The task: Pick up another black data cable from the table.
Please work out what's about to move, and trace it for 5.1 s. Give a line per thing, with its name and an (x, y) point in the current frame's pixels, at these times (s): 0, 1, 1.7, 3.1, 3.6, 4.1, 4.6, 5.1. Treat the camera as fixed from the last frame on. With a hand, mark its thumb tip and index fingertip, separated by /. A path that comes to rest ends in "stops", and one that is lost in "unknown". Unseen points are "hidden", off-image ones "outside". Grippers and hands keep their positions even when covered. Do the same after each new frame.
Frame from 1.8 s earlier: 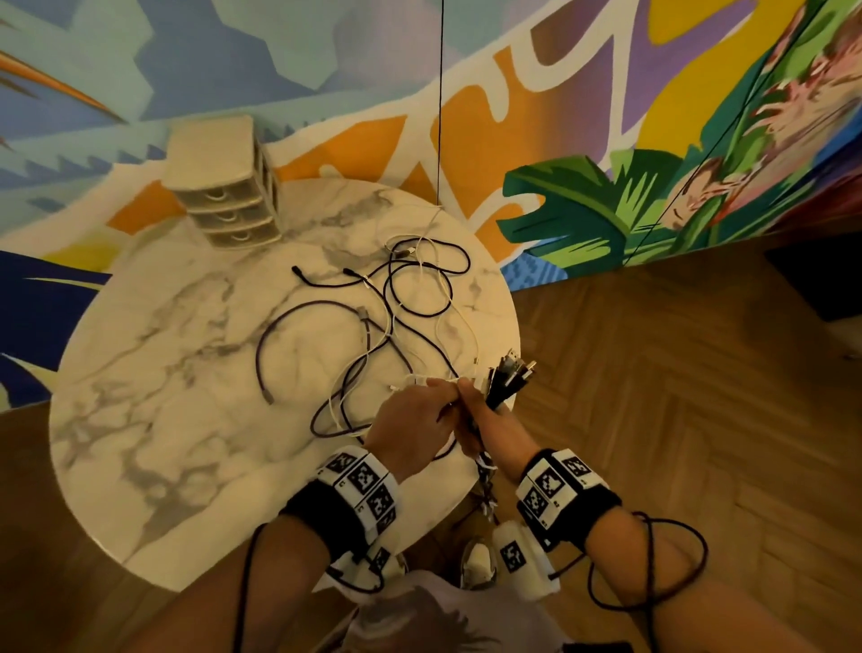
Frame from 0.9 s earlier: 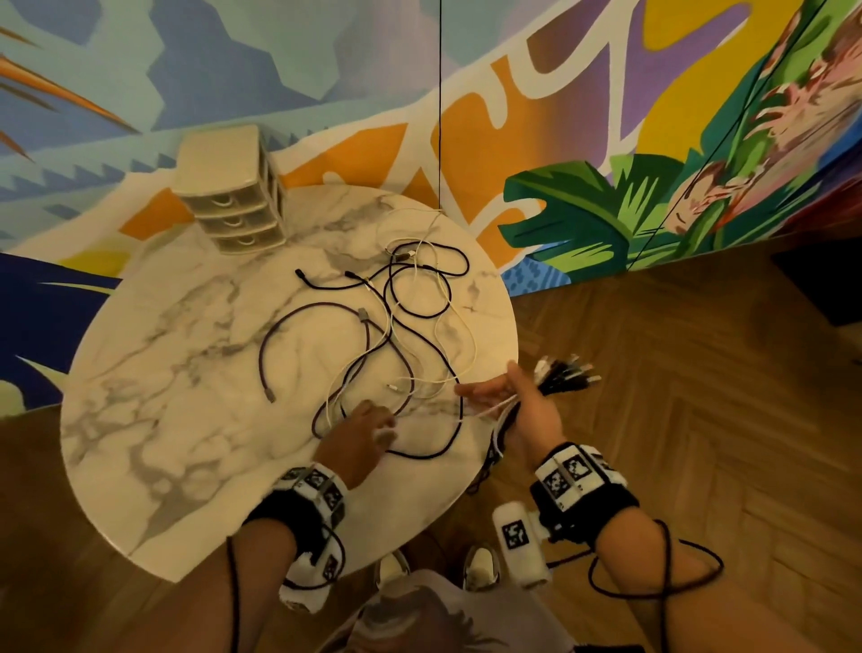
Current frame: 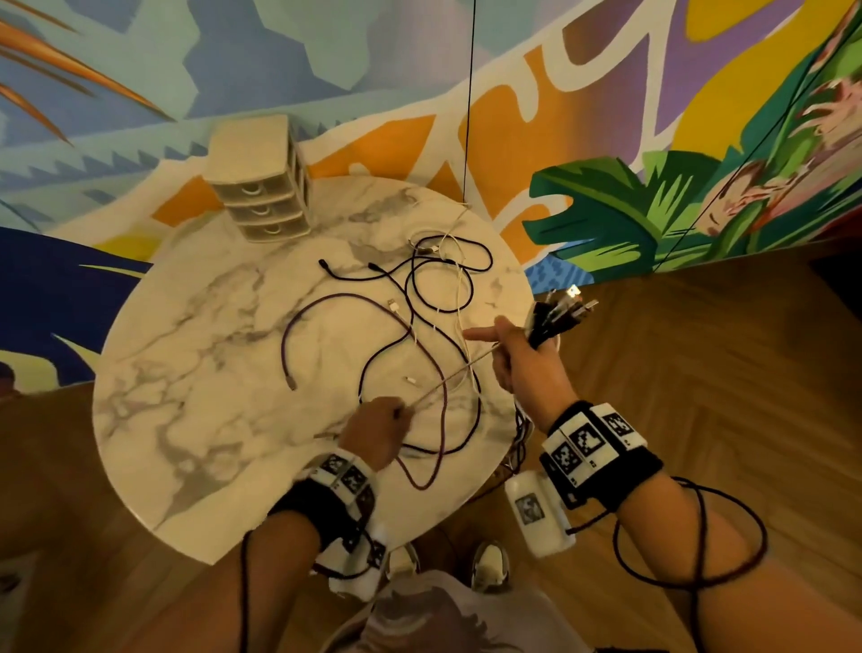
bundle of black and white cables: (545, 326) (540, 333) (547, 275) (482, 306) (575, 267) (507, 283) (523, 266) (581, 260)
thin white cable: (451, 377) (383, 305) (412, 303) (376, 312) (435, 294) (441, 249) (433, 304) (441, 298)
purple data cable: (391, 316) (369, 305) (350, 350) (333, 331) (338, 340) (346, 361) (322, 339) (336, 366)
left hand: (409, 406)/(402, 427) (349, 289)/(331, 313) (330, 321)/(330, 325) (448, 326)/(447, 336) (324, 324)/(330, 334) (377, 262)/(382, 274) (358, 344)/(356, 354) (330, 323)/(338, 338)
right hand: (506, 314)/(469, 334) (500, 317)/(466, 363) (503, 258)/(460, 292) (444, 306)/(430, 335) (538, 245)/(493, 269) (466, 272)/(433, 294) (483, 251)/(446, 275) (546, 233)/(502, 248)

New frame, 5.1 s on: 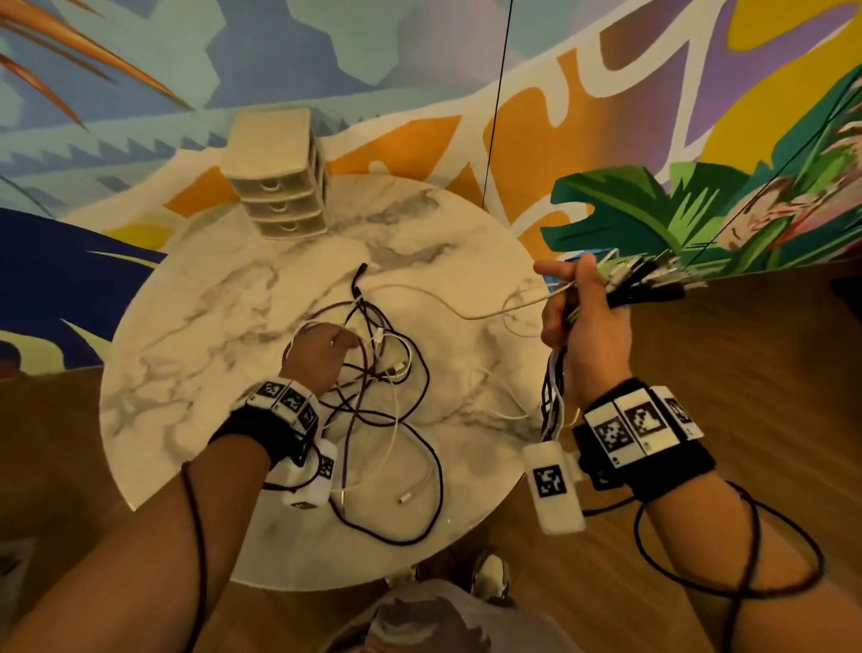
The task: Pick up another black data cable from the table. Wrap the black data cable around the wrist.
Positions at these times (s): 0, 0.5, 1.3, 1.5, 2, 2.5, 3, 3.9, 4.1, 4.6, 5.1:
bundle of black and white cables: (628, 288) (599, 296) (607, 273) (620, 287) (667, 310) (761, 354) outside outside outside outside (815, 296)
thin white cable: (471, 318) (454, 336) (464, 293) (479, 299) (517, 314) (625, 447) (715, 480) (794, 542) (740, 510) (784, 503) (717, 412)
black data cable: (393, 397) (381, 404) (377, 390) stops
left hand: (348, 331)/(356, 347) (356, 285)/(348, 325) (326, 338)/(324, 354) (303, 339)/(301, 352) (311, 358)/(307, 364) (678, 383)/(674, 378) (612, 477)/(606, 439) (614, 437)/(607, 410) (812, 495)/(808, 469) (847, 442)/(859, 469) outside/(858, 328)
right hand: (591, 257)/(540, 269) (551, 274)/(535, 309) (556, 254)/(524, 270) (573, 265)/(540, 280) (617, 286)/(586, 299) (697, 330)/(656, 340) (797, 405)/(749, 421) outside/(834, 460) outside/(820, 433) outside/(800, 385) (658, 489)/(676, 510)

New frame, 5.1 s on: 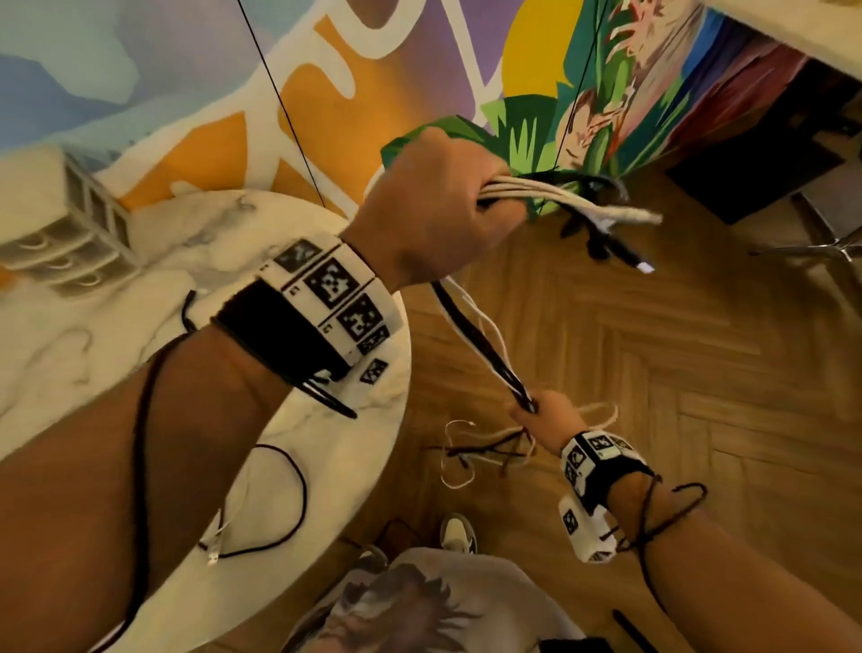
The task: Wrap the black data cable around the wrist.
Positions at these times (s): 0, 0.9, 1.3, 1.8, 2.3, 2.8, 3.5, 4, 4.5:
bundle of black and white cables: (519, 193) (479, 219) (454, 239) (471, 204) (501, 181) (462, 200) (464, 267) (438, 267) (412, 400)
thin white cable: (488, 323) (518, 415) (527, 386) (514, 472) (462, 381) (448, 419) (403, 440) (401, 452) (397, 473)
left hand: (520, 183)/(480, 212) (482, 211)/(451, 224) (455, 236)/(431, 252) (466, 203)/(436, 224) (500, 187)/(483, 219) (470, 215)/(449, 243) (444, 261)/(426, 270) (424, 247)/(411, 258) (427, 266)/(426, 280)
right hand: (506, 407)/(521, 420) (570, 456)/(561, 449) (617, 376)/(609, 347) (604, 452)/(601, 459) (434, 326)/(456, 269) (423, 309)/(414, 299) (423, 276)/(411, 309) (389, 293)/(384, 319) (380, 326)/(366, 350)

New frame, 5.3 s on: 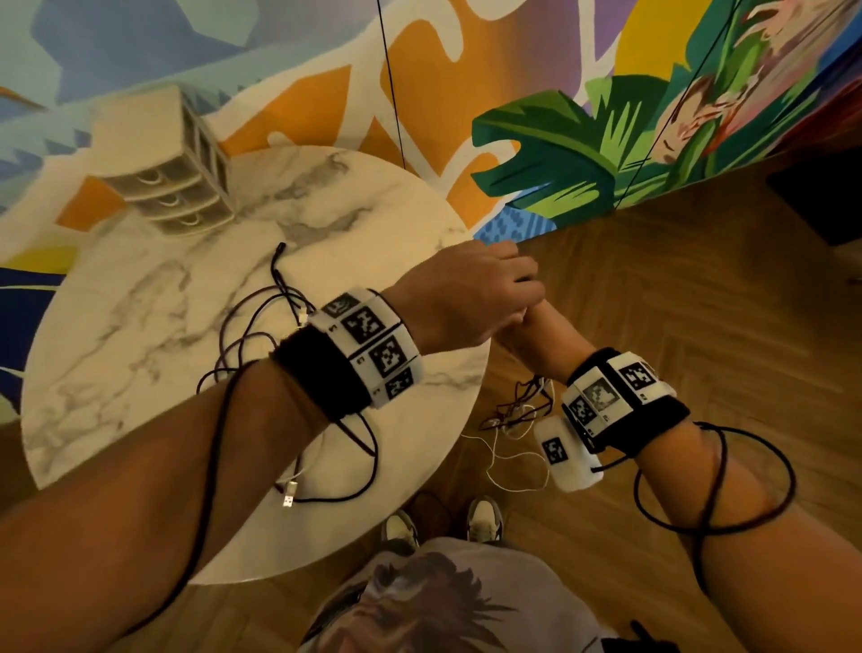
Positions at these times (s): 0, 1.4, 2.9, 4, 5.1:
bundle of black and white cables: (525, 401) (432, 353) (495, 269) (472, 255) (627, 284)
thin white cable: (496, 464) (429, 486) (422, 505) (416, 495) (492, 472)
purple data cable: (245, 323) (245, 323) (335, 365) (328, 321) (472, 396)
left hand: (514, 313)/(519, 302) (331, 453)/(312, 446) (275, 405)/(276, 424) (215, 358)/(222, 370) (432, 489)/(416, 484)
right hand: (494, 309)/(475, 322) (397, 361)/(374, 386) (451, 242)/(453, 296) (431, 242)/(395, 264) (586, 259)/(538, 290)

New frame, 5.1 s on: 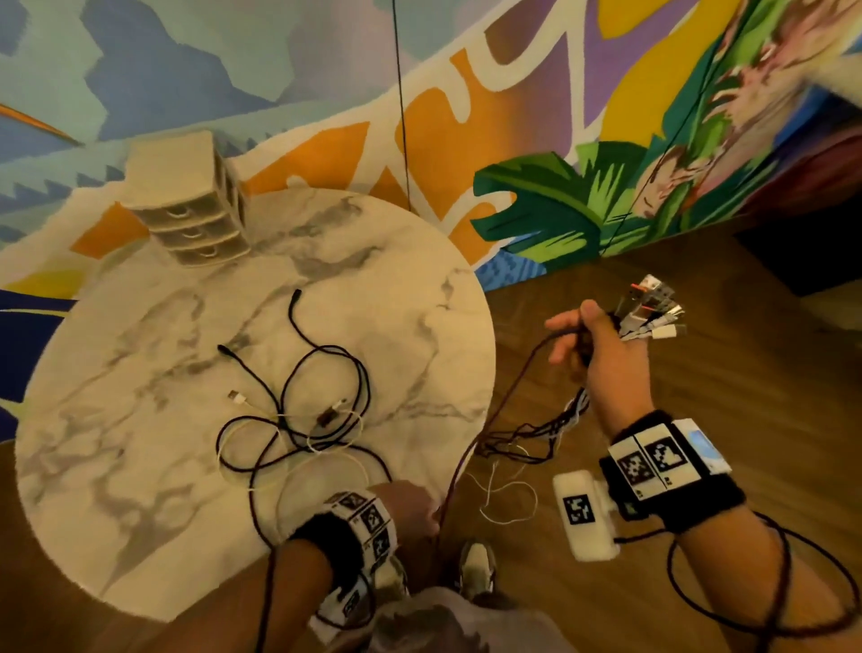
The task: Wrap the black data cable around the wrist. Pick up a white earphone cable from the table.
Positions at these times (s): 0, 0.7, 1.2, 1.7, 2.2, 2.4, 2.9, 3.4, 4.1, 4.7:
bundle of black and white cables: (630, 320) (721, 350) (682, 321) (642, 251) (603, 186) (601, 189) (582, 161) (631, 167) (619, 296) (609, 304)
thin white cable: (509, 495) (557, 501) (599, 496) (572, 509) (561, 510) (574, 508) (602, 525) (596, 461) (600, 417) (551, 442)
purple data cable: (485, 424) (588, 432) (626, 337) (663, 243) (625, 186) (618, 200) (606, 167) (652, 176) hidden hidden
left hand: (442, 518)/(424, 515) (555, 393)/(546, 367) (654, 346)/(642, 347) (701, 243)/(667, 270) (712, 176)/(615, 186) (708, 173)/(609, 184) (665, 146)/(585, 156) (725, 146)/(640, 153) (612, 320)/(617, 319) (574, 311)/(556, 329)
right hand: (593, 298)/(550, 324) (675, 329)/(626, 365) (638, 318)/(596, 329) (560, 401)/(588, 422) (600, 459)/(606, 476) (602, 475)/(609, 489) (626, 489)/(641, 505) (665, 390)/(651, 397) (635, 315)/(610, 299) (579, 290)/(562, 312)

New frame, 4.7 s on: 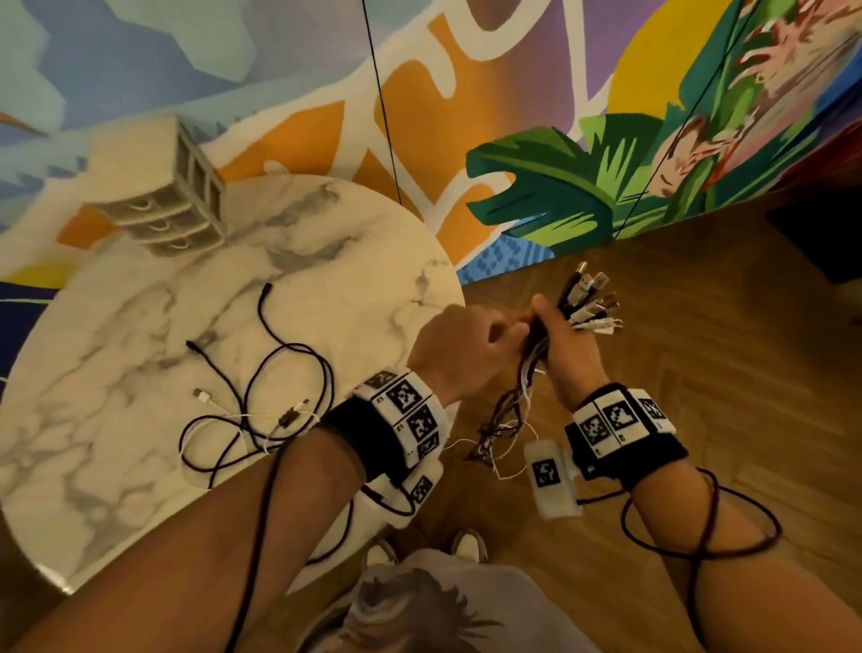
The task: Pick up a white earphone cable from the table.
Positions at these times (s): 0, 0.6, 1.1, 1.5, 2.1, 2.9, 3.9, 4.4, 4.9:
bundle of black and white cables: (568, 312) (518, 381) (455, 425) (425, 454) (398, 407) (462, 358) (442, 310) (467, 333) (307, 308)
thin white cable: (496, 464) (468, 451) (447, 510) (430, 514) (402, 520) (420, 519) (391, 504) (410, 539) hidden
white USB cable: (242, 431) (242, 431) (242, 431) (242, 431) (253, 463) (251, 317) (328, 369) (288, 310) (278, 336)
left hand: (526, 321)/(507, 341) (500, 359)/(501, 349) (305, 540)/(300, 519) (308, 457)/(296, 432) (361, 484)/(361, 467) (186, 339)/(185, 353) (229, 437)/(226, 444) (156, 334)/(157, 351) (248, 348)/(234, 362)
right hand: (538, 296)/(516, 321) (493, 384)/(494, 403) (419, 422)/(424, 474) (392, 456)/(402, 506) (364, 411)/(363, 448) (430, 353)/(416, 374) (409, 308)/(414, 343) (436, 323)/(422, 342) (268, 315)/(247, 314)

